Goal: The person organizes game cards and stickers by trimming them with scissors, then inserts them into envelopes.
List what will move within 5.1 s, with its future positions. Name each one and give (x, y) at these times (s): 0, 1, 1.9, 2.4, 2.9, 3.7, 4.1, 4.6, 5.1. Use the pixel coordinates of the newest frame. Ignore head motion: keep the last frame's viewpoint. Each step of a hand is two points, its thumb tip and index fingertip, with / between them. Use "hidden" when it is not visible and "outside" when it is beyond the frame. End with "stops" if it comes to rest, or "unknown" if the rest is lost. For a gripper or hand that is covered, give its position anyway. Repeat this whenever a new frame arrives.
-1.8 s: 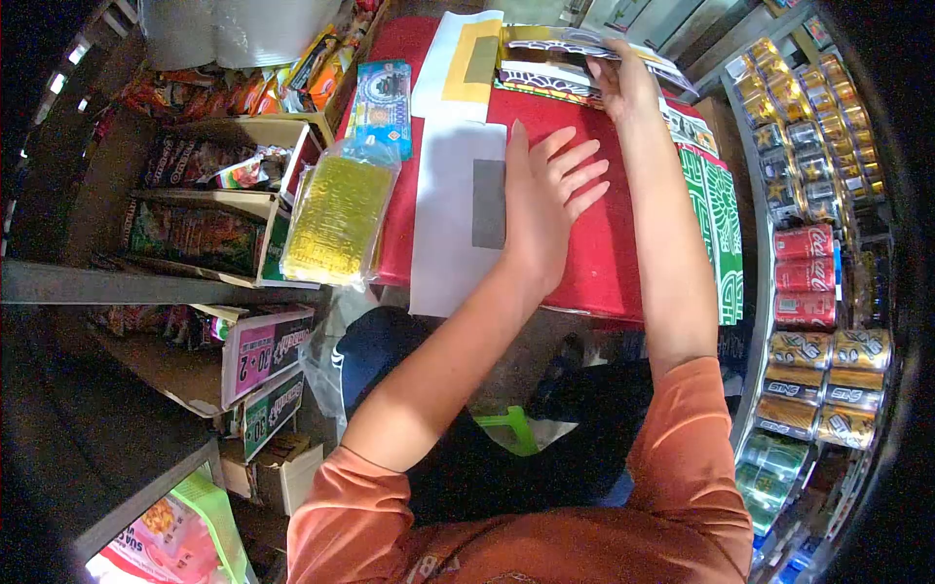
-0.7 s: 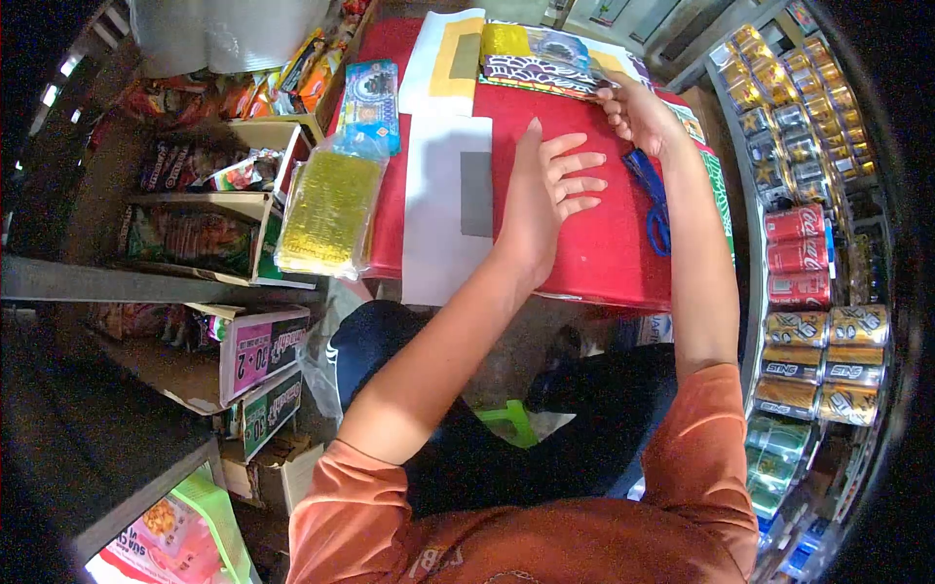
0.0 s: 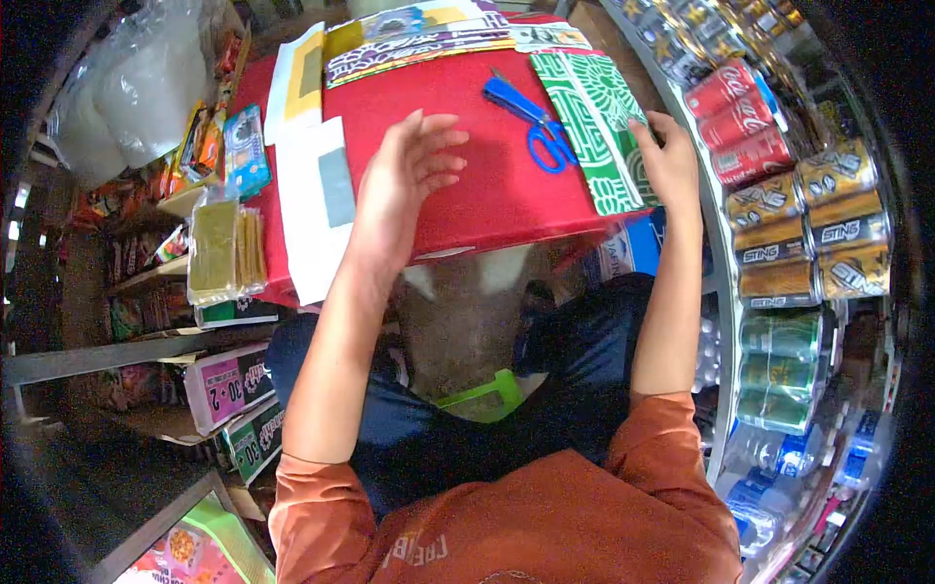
green paper sheet with white pattern: (602, 124) (605, 135) (413, 98) (415, 139) (439, 152) (426, 161) stops
left hand: (415, 114)/(455, 123) (477, 161)/(507, 168) (405, 126)/(430, 116) (371, 140)/(392, 124) (382, 151)/(389, 137) (437, 191)/(416, 157) (457, 159)/(446, 127) (457, 114)/(446, 81) (458, 116)/(446, 81)
right hand: (633, 125)/(653, 117) (624, 140)/(636, 129) (433, 206)/(432, 149) (484, 114)/(474, 124) (484, 142)/(489, 130) (444, 182)/(456, 135) (448, 188)/(455, 139) (444, 194)/(463, 141) (485, 299)/(506, 233)

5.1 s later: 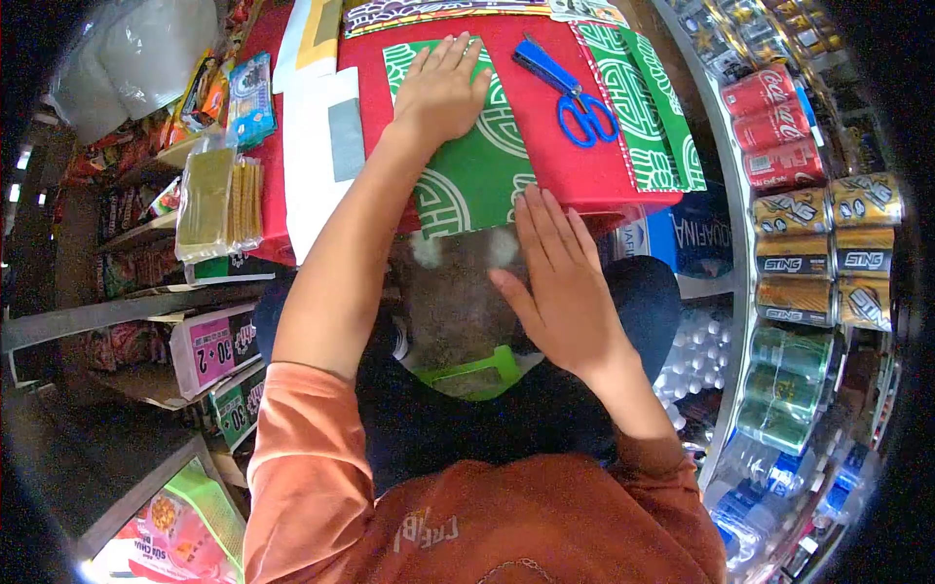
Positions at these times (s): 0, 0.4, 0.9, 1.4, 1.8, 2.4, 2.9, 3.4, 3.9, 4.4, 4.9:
left hand: (485, 76)/(474, 40) (448, 151)/(420, 106) (473, 238)/(423, 180) (474, 320)/(444, 261) (462, 230)/(420, 174) (459, 238)/(411, 185) (459, 216)/(418, 168) (489, 186)/(466, 136) (489, 182)/(466, 137) (496, 153)/(484, 116) (508, 129)/(508, 89)
right hand: (501, 272)/(530, 203) (484, 229)/(502, 169) (396, 155)/(392, 116) (398, 165)/(393, 119) (405, 131)/(396, 115) (373, 112)/(381, 81) (439, 105)/(452, 70) (452, 94)/(481, 66) (448, 78)/(470, 46) (504, 202)/(514, 156) (510, 248)/(522, 193)

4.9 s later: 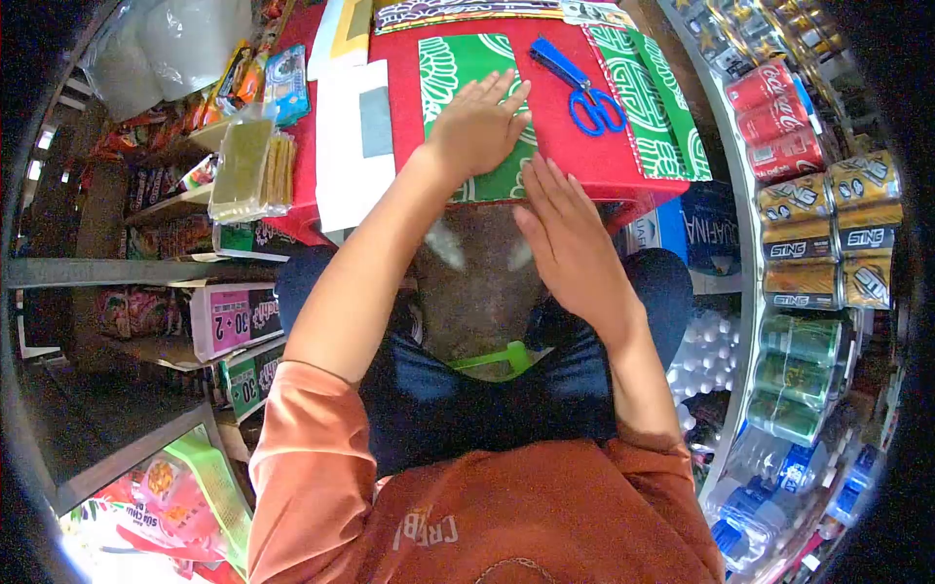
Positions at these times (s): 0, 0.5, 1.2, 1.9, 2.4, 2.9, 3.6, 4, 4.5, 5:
white paper sheet with silver square: (354, 134) (354, 134) (354, 134) (354, 134) (371, 131) (394, 122) (421, 119) (411, 118) (482, 98) (497, 130)
left hand: (523, 118)/(523, 82) (520, 102)/(512, 68) (236, 106)/(281, 75) (213, 118)/(264, 79) (240, 105)/(282, 78) (384, 126)/(366, 107) (388, 139)/(375, 102) (377, 142)/(367, 102) (402, 129)/(389, 101) (434, 125)/(417, 105)
right hand: (523, 217)/(535, 169) (511, 332)/(510, 286) (328, 196)/(335, 141) (324, 183)/(336, 140) (394, 130)/(403, 126) (400, 107)/(417, 122) (431, 101)/(465, 118) (427, 84)/(460, 95) (538, 84)/(546, 99) (530, 104)/(536, 95)

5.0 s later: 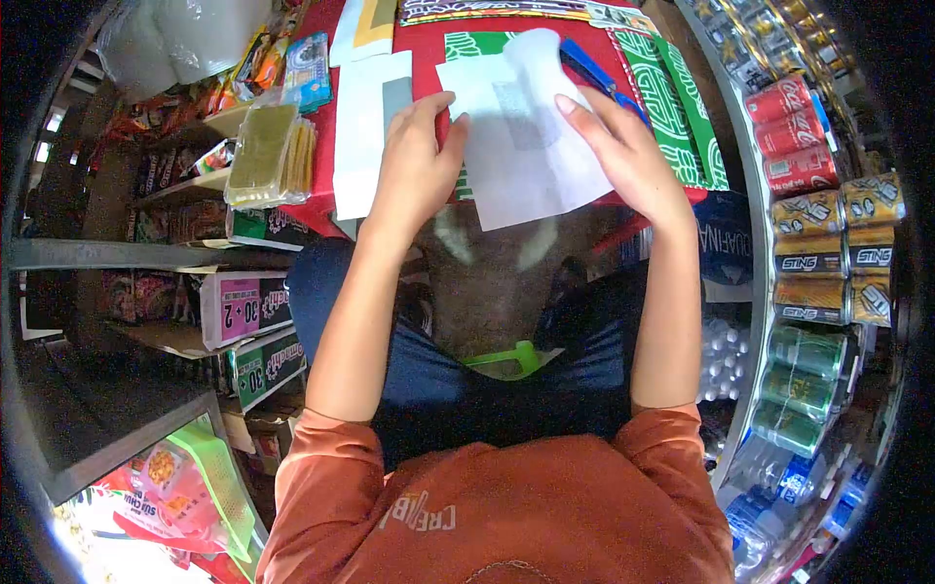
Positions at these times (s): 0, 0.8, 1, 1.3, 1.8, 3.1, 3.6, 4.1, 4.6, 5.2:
white paper sheet with silver square: (526, 128) (483, 133) (480, 133) (485, 123) (526, 113) (516, 109) (518, 112) (540, 115) (547, 107) (516, 92)
left hand: (462, 120)/(445, 98) (456, 122)/(440, 104) (457, 123)/(437, 101) (451, 105)/(421, 82) (511, 87)/(515, 93) (502, 78)/(502, 76) (489, 69)/(493, 68) (528, 107)/(530, 105) (520, 107)/(525, 108) (496, 80)/(501, 82)
right hand: (564, 105)/(566, 96) (510, 130)/(540, 116) (502, 122)/(530, 95) (500, 118)/(529, 72) (562, 90)/(551, 76) (552, 92)/(541, 75) (570, 81)/(561, 78) (611, 66)/(602, 64) (594, 82)/(583, 67) (557, 98)/(547, 94)

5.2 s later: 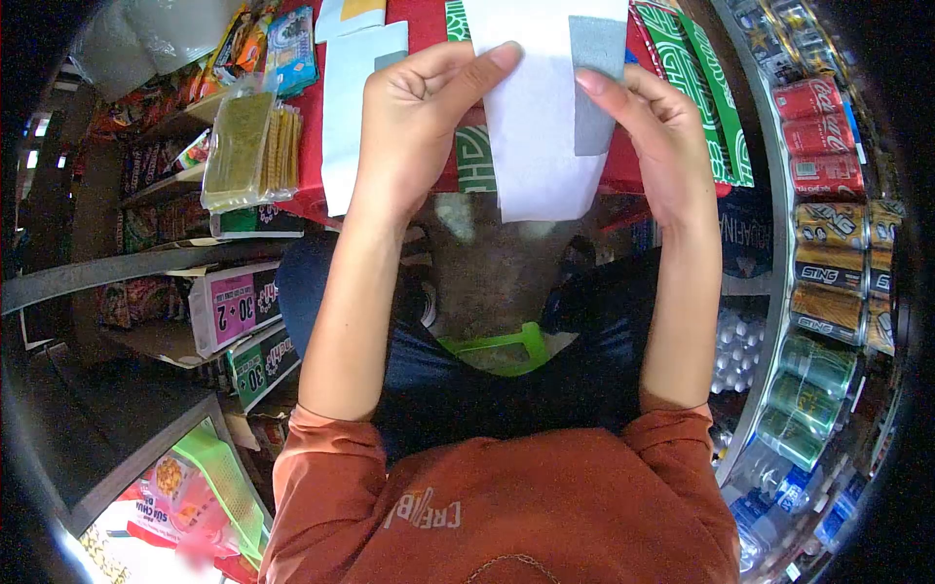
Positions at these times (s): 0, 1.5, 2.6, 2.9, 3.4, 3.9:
white paper sheet with silver square: (548, 85) (564, 88) (593, 95) (597, 101) (598, 103) (524, 83)
left hand: (511, 59)/(516, 60) (532, 80)/(535, 78) (548, 114)/(555, 108) (554, 121)/(559, 116) (548, 120)/(557, 116) (459, 40)/(471, 42)
right hand: (585, 84)/(571, 77) (644, 57)/(622, 44) (678, 51)/(655, 41) (689, 51)/(659, 39) (693, 48)/(661, 38) (569, 102)/(550, 103)

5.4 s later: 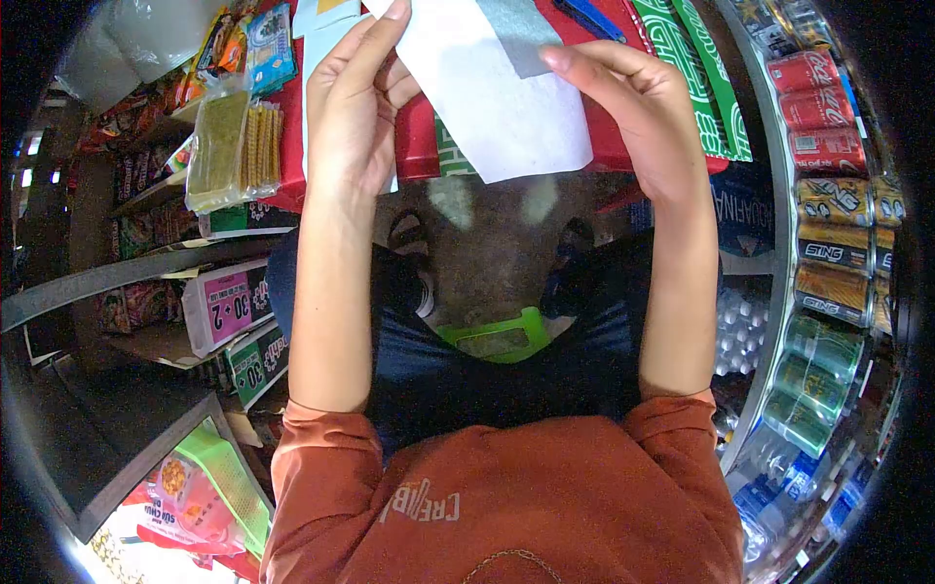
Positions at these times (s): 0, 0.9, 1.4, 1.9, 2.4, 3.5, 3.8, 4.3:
white paper sheet with silver square: (482, 58) (682, 286) (583, 320) (553, 313) (535, 273) (527, 53) (485, 71) (440, 70)
left hand: (397, 5)/(421, 10) (634, 209)/(659, 171) (500, 231)/(516, 205) (483, 263)/(501, 237) (463, 235)/(470, 208) (450, 71)/(446, 53) (453, 82)/(450, 66) (325, 26)/(375, 33)
right hand: (555, 65)/(540, 63) (714, 226)/(732, 193) (746, 265)/(755, 232) (696, 323)/(721, 212) (679, 220)/(683, 198) (590, 58)/(578, 67) (554, 69)/(555, 91) outside

